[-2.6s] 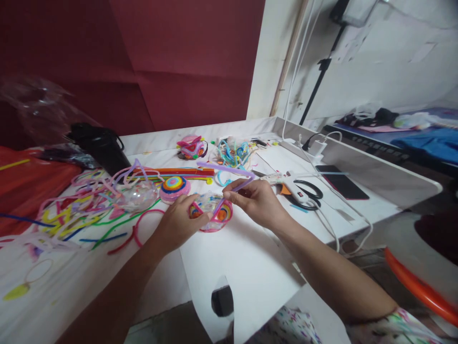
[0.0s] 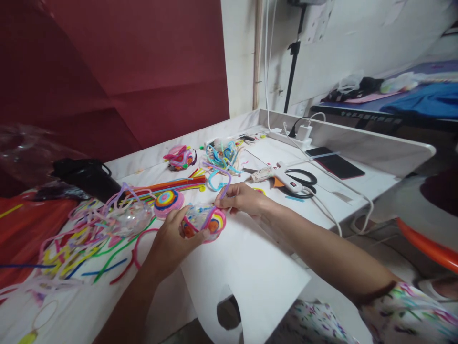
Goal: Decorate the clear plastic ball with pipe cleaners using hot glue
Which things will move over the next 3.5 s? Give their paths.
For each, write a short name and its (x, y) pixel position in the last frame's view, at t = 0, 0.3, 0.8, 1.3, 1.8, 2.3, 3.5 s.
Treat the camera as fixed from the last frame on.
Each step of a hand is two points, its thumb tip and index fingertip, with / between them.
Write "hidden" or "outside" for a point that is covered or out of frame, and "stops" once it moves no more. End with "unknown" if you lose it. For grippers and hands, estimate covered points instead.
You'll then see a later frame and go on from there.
purple pipe cleaner: (225, 190) (225, 190) (224, 189) (222, 190) (224, 190) (222, 188) (215, 190)
left hand: (207, 228)/(189, 207) (206, 227)/(189, 207) (202, 225)/(190, 207) (194, 218)/(191, 201) (209, 225)/(210, 213) (215, 226)/(216, 215) (213, 227)/(216, 215)
right hand: (213, 208)/(217, 205) (216, 206)/(217, 203) (212, 209)/(217, 205) (213, 212)/(216, 204) (214, 213)/(217, 202) (215, 210)/(218, 200) (225, 204)/(225, 210)

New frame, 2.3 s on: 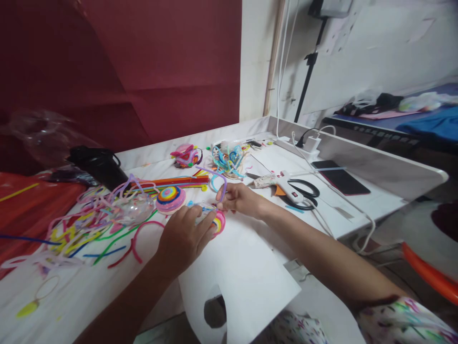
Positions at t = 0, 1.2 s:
right hand: (214, 210)/(219, 200) (225, 205)/(224, 211)

